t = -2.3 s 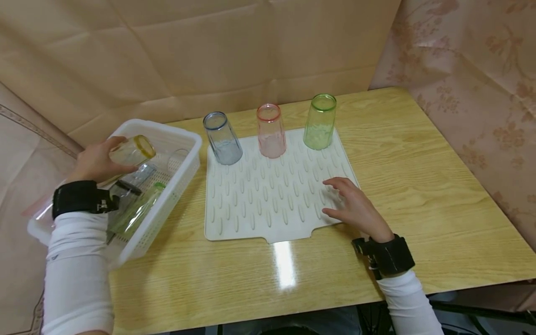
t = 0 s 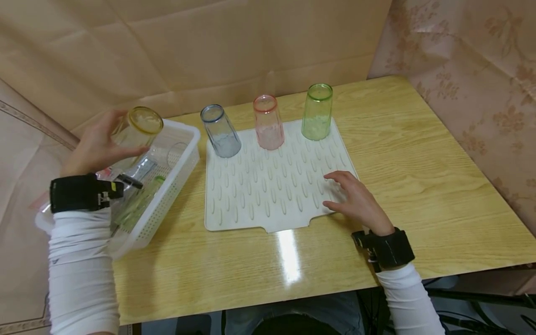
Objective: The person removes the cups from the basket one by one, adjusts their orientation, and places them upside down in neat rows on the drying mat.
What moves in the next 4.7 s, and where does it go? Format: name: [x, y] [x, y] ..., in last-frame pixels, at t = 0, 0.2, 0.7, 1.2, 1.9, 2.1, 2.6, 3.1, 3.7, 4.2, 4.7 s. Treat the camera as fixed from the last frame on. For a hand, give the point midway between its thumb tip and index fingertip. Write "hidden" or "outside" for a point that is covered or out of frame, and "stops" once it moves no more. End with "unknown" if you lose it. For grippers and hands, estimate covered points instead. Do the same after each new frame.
yellow translucent cup: [137, 129] [139, 129] [146, 127] [154, 127] [173, 130] [178, 132] [190, 137] [204, 139] [216, 149] [219, 152] [220, 155]
left hand: [142, 130] [144, 129] [149, 126] [157, 123] [176, 123] [181, 126] [193, 132] [204, 134] [214, 143] [218, 146] [219, 149]

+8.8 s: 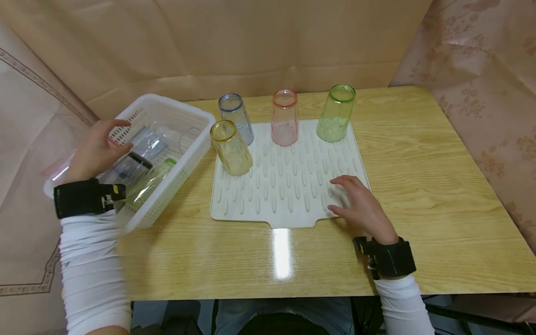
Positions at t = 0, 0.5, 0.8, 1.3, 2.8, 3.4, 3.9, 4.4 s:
pink translucent cup: [64, 171] [88, 158] [89, 158] [91, 158] [97, 155] [97, 155] [100, 154] [103, 151]
left hand: [130, 135] [95, 151] [96, 154] [98, 154] [93, 157] [96, 159] [98, 158] [100, 155]
right hand: [331, 195] [333, 186] [338, 174] [348, 159] [355, 152] [357, 157] stops

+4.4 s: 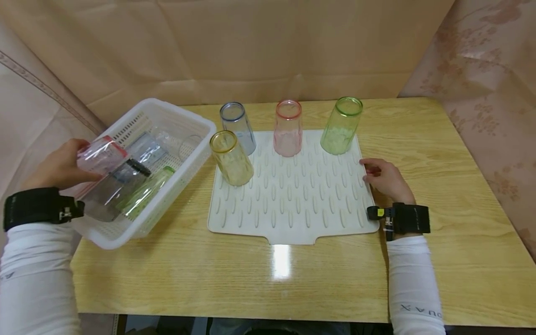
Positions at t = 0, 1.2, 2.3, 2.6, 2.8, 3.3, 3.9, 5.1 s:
pink translucent cup: [95, 161] [103, 145] [123, 142] [131, 141] [136, 140] [152, 147] [175, 159] [213, 173]
left hand: [97, 160] [105, 146] [122, 148] [129, 148] [133, 147] [149, 154] [171, 163] [211, 177]

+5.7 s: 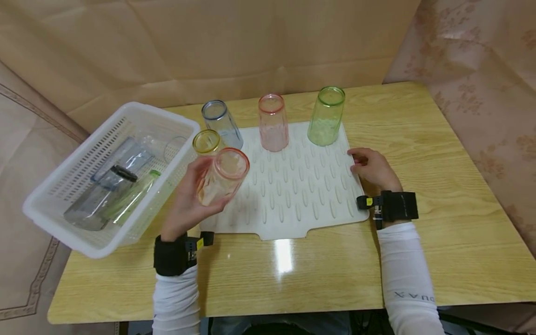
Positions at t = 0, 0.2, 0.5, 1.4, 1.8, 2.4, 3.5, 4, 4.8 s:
pink translucent cup: [224, 178] [229, 176] [242, 174] [255, 170] [259, 171] [264, 170] [274, 171] [278, 167] [274, 155]
left hand: [221, 181] [228, 180] [241, 177] [253, 174] [257, 175] [262, 174] [271, 175] [262, 174] [240, 188]
right hand: [350, 160] [348, 160] [345, 160] [317, 156] [304, 156] [283, 163] [274, 166] [278, 159] [273, 148]

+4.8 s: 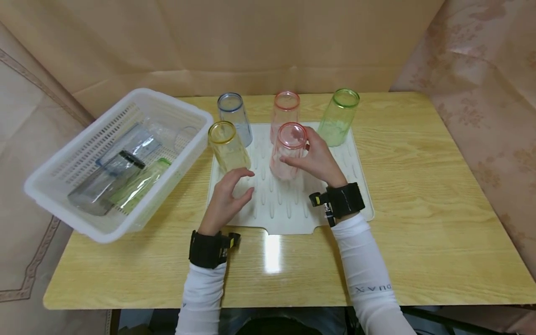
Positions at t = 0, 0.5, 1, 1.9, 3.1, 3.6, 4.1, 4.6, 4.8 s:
left hand: [253, 182] [239, 188] [234, 191] [211, 177] [160, 146] [129, 145] [117, 153] [123, 158] [126, 161]
right hand: [287, 144] [286, 144] [286, 143] [313, 155] [324, 167] stops

